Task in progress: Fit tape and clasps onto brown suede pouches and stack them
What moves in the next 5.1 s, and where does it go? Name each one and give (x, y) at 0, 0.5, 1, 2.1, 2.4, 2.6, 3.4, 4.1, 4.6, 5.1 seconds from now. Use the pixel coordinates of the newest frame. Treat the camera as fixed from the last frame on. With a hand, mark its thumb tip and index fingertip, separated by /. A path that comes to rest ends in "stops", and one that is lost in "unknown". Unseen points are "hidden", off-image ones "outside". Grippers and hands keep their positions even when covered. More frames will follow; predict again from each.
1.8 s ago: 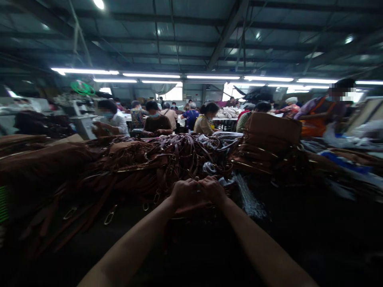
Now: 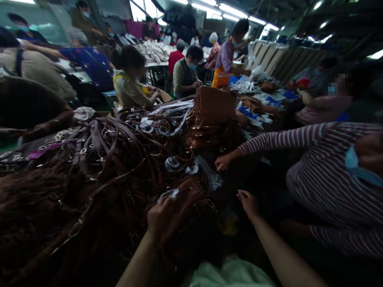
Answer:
brown suede fringed pouch: (178, 206) (182, 210) (185, 211) (185, 199) (188, 203) (187, 200) (185, 199) (186, 196) (187, 195) (186, 204)
coiled strap wrapped in white tape: (168, 196) (175, 195) (176, 196) (173, 197) (177, 195) (179, 195) (177, 197) (177, 195) (179, 193) (181, 197)
left hand: (172, 204)/(173, 200) (173, 205)/(173, 199) (174, 204)/(174, 199) (172, 206)/(172, 200) (175, 204)/(175, 199) (176, 204)/(176, 200) (176, 204)/(173, 199) stops
right hand: (238, 194)/(236, 194) (263, 281)/outside (253, 243)/(254, 248) (218, 86)/(215, 89) (196, 137)/(190, 136) (198, 178)/(193, 178) (209, 143)/(207, 143) (259, 84)/(252, 84) (295, 95)/(297, 84) outside

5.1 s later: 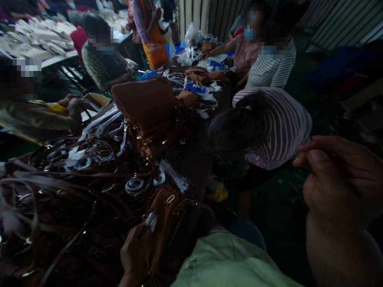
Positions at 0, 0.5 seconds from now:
right hand: (318, 149)/(317, 138) (369, 178)/(374, 164)

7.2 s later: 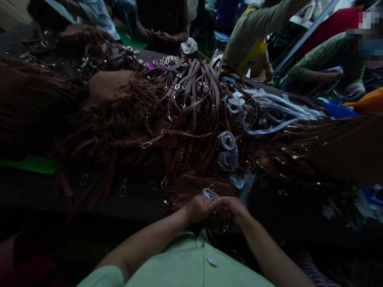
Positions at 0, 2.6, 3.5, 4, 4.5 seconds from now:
brown suede fringed pouch: (203, 195) (205, 193) (203, 202) stops
left hand: (214, 208)/(219, 202) (215, 200)/(216, 194) (214, 192)/(212, 191) (220, 198)/(217, 193) (221, 189)/(215, 191)
right hand: (219, 202)/(221, 204) (218, 198)/(219, 202) (217, 193)/(213, 187) (219, 193)/(214, 187) (220, 191)/(217, 185)

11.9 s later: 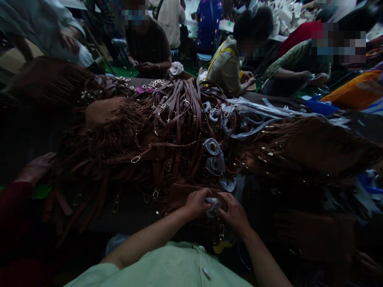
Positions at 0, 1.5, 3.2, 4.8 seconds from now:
coiled strap wrapped in white tape: (213, 206) (202, 250) (203, 232) hidden
left hand: (210, 206)/(211, 195) (194, 211)/(193, 210) (194, 221)/(197, 219) (180, 222)/(189, 211)
right hand: (221, 208)/(217, 194) (207, 237)/(201, 230) (213, 229)/(211, 225) (200, 212)/(202, 210)

